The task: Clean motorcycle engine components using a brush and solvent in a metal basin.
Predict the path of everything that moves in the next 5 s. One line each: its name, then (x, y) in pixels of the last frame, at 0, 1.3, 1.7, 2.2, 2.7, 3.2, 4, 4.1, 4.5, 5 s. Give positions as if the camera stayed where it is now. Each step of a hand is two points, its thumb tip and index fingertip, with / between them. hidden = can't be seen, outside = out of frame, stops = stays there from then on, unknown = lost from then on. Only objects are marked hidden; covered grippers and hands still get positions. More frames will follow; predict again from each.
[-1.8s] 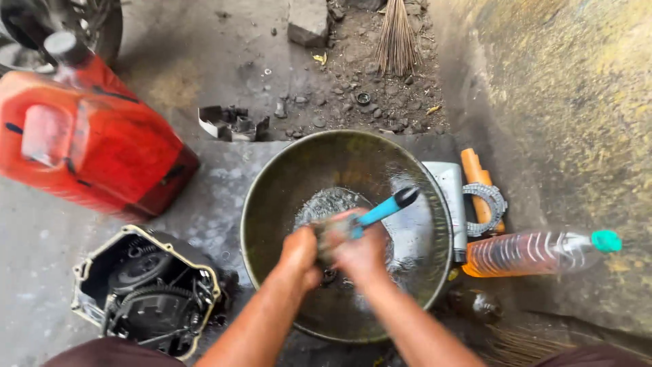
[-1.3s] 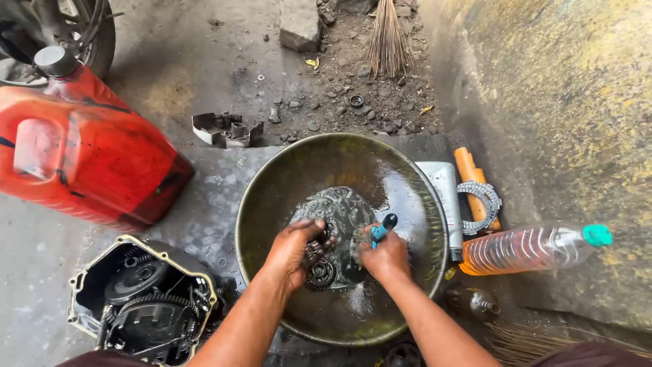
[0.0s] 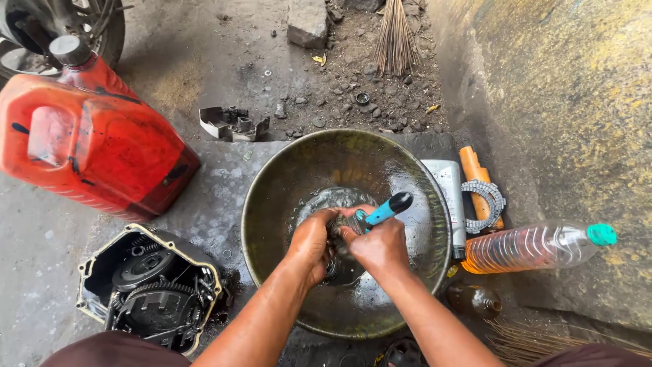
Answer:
blue-handled paintbrush: (373, 217) (392, 218) (392, 220) (395, 218) (395, 212) (394, 211) (373, 217) (389, 210) (371, 229) (379, 210)
small dark metal gear: (334, 234) (332, 236) (337, 242) (346, 242) (338, 234) (333, 232) (334, 228) (331, 231) (309, 221) (335, 245)
left hand: (329, 209)/(344, 212) (337, 199)/(349, 202) (340, 200)/(352, 204) (345, 202)/(355, 203) (344, 196)/(354, 197) (332, 191)/(347, 189) (338, 194)/(347, 198) (331, 193)/(338, 192) (308, 207)/(318, 204) (317, 223)/(330, 229)
right hand: (342, 230)/(347, 215) (347, 233)/(355, 223) (346, 233)/(352, 215) (347, 233)/(351, 216) (350, 227)/(355, 210) (346, 228)/(353, 209) (338, 227)/(340, 211) (347, 223)/(353, 204) (358, 239)/(364, 233) (347, 223)/(355, 216)

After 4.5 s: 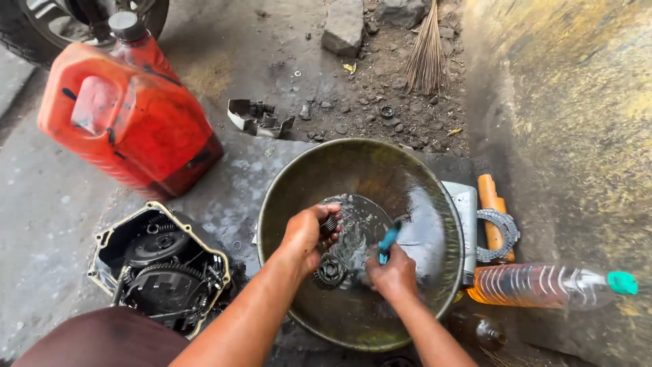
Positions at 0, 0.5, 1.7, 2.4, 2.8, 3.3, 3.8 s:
blue-handled paintbrush: (386, 243) (397, 225) (411, 234) (384, 229) (400, 224) (396, 231) (380, 228)
small dark metal gear: (327, 225) (347, 253) (356, 244) (342, 251) (342, 252) (335, 245) (337, 254)
left hand: (327, 211)/(338, 210) (332, 229)/(344, 236) (356, 261)/(353, 238) (344, 228)/(359, 229) (337, 232)/(345, 234) (337, 225)/(352, 226) (338, 231)/(359, 228)
right hand: (372, 250)/(378, 245) (363, 233)/(372, 227) (406, 236)/(417, 229) (356, 239)/(372, 228) (330, 227)/(340, 218) (388, 228)/(398, 221) (360, 237)/(362, 225)

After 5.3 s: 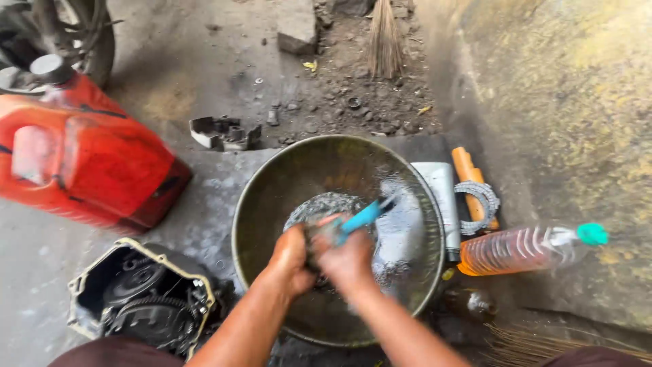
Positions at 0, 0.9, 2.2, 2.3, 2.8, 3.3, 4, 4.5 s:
blue-handled paintbrush: (351, 223) (356, 229) (392, 221) (392, 229) (395, 232) (382, 237) (385, 247) (383, 242)
small dark metal gear: (313, 253) (324, 255) (343, 233) (325, 238) (322, 237) (314, 239) (321, 242) (326, 244)
left hand: (321, 229)/(335, 229) (323, 225)/(341, 228) (333, 223)/(340, 221) (329, 219)/(334, 217) (328, 219)/(332, 219) (322, 219)/(325, 221) (324, 221)/(330, 220) (330, 220)/(337, 223)
right hand: (320, 240)/(326, 227) (340, 231)/(345, 220) (354, 225)/(356, 207) (348, 234)/(351, 217) (351, 233)/(353, 216) (368, 245)/(367, 229) (357, 231)/(358, 218) (369, 231)/(364, 209)

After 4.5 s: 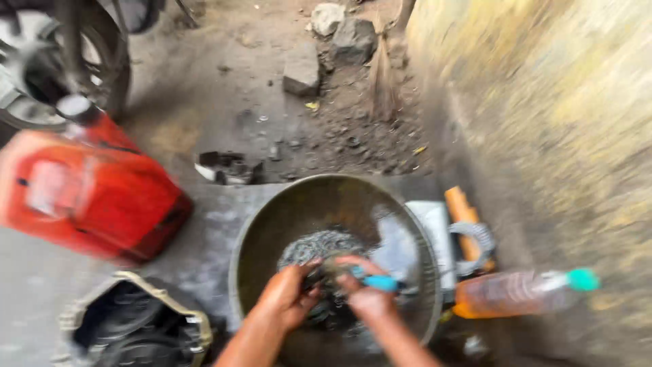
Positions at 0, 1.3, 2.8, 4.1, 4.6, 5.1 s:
blue-handled paintbrush: (369, 278) (376, 280) (375, 282) (380, 254) (368, 254) (356, 254)
small dark metal gear: (312, 279) (303, 273) (310, 267) (332, 294) (325, 291) (315, 292)
left hand: (317, 254)/(323, 257) (309, 251)/(311, 252) (312, 250)/(318, 249) (318, 273)/(333, 279) (307, 268)/(325, 275) (311, 267)/(330, 272)
right hand: (355, 267)/(351, 245) (336, 280)/(334, 264) (348, 266)/(346, 258) (331, 268)/(340, 261) (325, 271)/(330, 271) (322, 276)/(329, 265)

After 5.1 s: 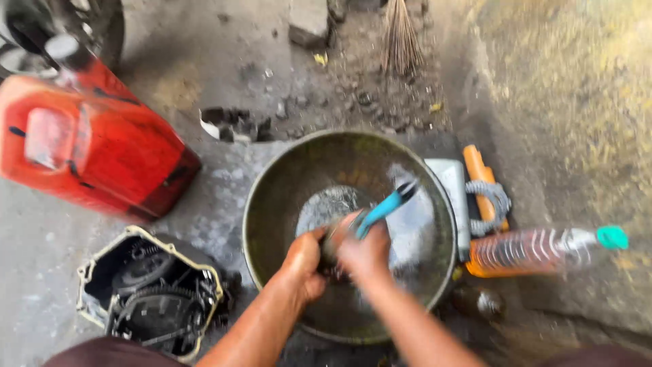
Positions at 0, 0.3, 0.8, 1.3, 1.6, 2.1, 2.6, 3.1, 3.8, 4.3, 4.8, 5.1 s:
blue-handled paintbrush: (371, 217) (390, 210) (377, 225) (394, 216) (363, 221) (369, 219) (354, 210) (384, 236) (364, 222) (383, 226) (367, 214) (364, 216)
small dark metal gear: (328, 255) (343, 258) (315, 256) (346, 261) (318, 258) (321, 252) (315, 249) (320, 256) (326, 264) (319, 248) (330, 259) (325, 266)
left hand: (324, 230)/(343, 235) (326, 233)/(346, 232) (314, 231)/(325, 238) (324, 234)/(346, 239) (311, 232)/(330, 240) (315, 229)/(331, 230) (323, 228)/(343, 228) (317, 232)/(330, 238) (322, 239)/(336, 240) (310, 227)/(327, 229) (326, 235)/(343, 235) (323, 233)/(339, 236)
right hand: (336, 239)/(343, 228) (334, 233)/(339, 229) (358, 245)/(361, 244) (342, 235)/(342, 234) (321, 245)/(327, 238) (343, 247)/(344, 242) (333, 236)/(341, 233) (373, 232)/(380, 228) (347, 243)/(350, 244) (367, 235)/(374, 230) (339, 241)/(344, 238) (367, 228)/(370, 230)

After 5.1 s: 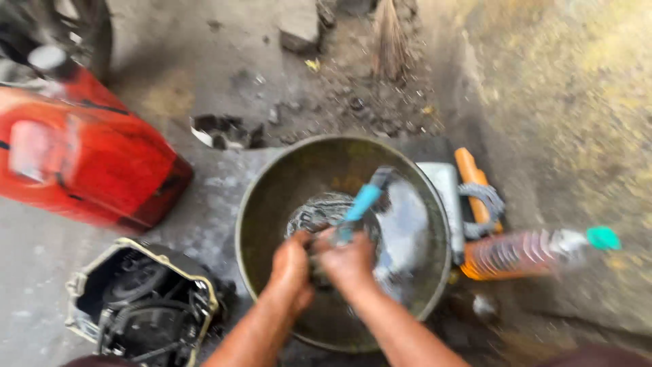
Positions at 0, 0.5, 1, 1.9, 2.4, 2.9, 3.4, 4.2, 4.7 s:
blue-handled paintbrush: (354, 212) (365, 235) (349, 216) (369, 210) (340, 217) (353, 212) (360, 239) (356, 205) (370, 212)
small dark metal gear: (316, 263) (305, 242) (318, 259) (311, 250) (306, 256) (314, 255) (290, 250) (314, 258) (319, 256)
left hand: (313, 230)/(329, 233) (295, 221)/(311, 223) (313, 230)/(330, 225) (304, 231)/(322, 227) (299, 232)/(319, 224) (306, 232)/(323, 229) (285, 229)/(299, 225) (295, 232)/(320, 232) (303, 234)/(322, 235)
right hand: (358, 224)/(360, 226) (355, 237)/(361, 234) (328, 226)/(340, 236) (356, 228)/(359, 231) (324, 239)/(327, 228) (324, 226)/(330, 231) (351, 244)/(362, 234) (327, 220)/(326, 225) (349, 221)/(353, 225)

